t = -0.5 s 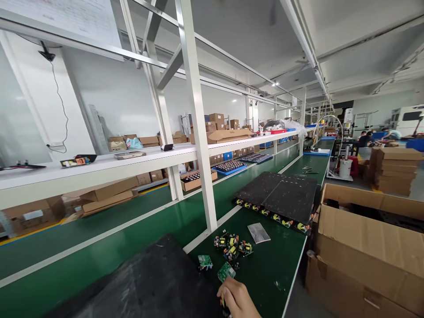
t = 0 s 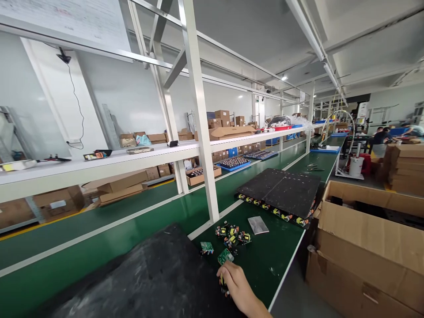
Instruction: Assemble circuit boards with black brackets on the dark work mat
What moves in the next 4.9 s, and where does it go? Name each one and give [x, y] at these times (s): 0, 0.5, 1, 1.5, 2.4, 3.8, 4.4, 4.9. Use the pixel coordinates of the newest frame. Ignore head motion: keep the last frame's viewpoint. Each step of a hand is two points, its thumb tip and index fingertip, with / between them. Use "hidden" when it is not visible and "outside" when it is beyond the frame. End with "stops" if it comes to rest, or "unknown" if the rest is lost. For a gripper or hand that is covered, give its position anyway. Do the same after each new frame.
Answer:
small circuit board with yellow transformer: [223, 284] hidden hidden hidden outside outside outside outside
right hand: [223, 266]/[217, 279] [217, 290]/[216, 301] [221, 297]/[218, 304] [221, 306]/[218, 302] outside/[166, 317] outside outside [159, 297]/outside

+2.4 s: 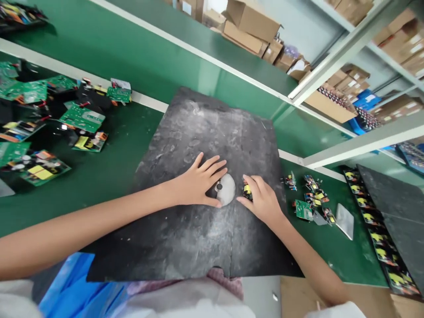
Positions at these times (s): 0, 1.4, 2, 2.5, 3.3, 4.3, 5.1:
small circuit board with yellow transformer: [248, 190] [223, 205] [222, 209] [247, 186] [224, 192] [221, 198] [223, 197]
left hand: [221, 204]/[228, 169] [221, 217]/[228, 176] stops
right hand: [238, 196]/[243, 176] [221, 204]/[223, 190] [218, 209]/[223, 195] [261, 169]/[239, 179] [222, 202]/[224, 187] [217, 206]/[221, 189] [218, 205]/[221, 190]

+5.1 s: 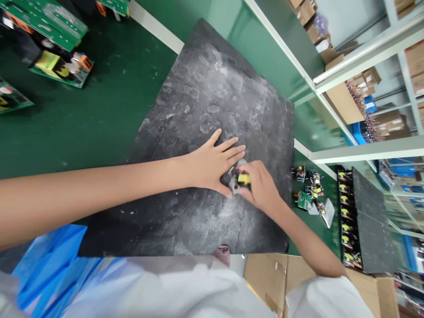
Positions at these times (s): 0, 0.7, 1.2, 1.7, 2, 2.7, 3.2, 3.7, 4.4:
small circuit board with yellow transformer: [242, 179] [250, 170] [244, 186] [251, 168] [245, 178] [252, 164] [242, 192] [253, 166] [254, 172]
right hand: [238, 187]/[239, 171] [243, 186]/[243, 171] [240, 190]/[241, 173] [242, 181]/[243, 170] [239, 185]/[240, 172] [244, 179]/[243, 169] [239, 187]/[240, 174] [244, 182]/[245, 171] [245, 183]/[246, 172]

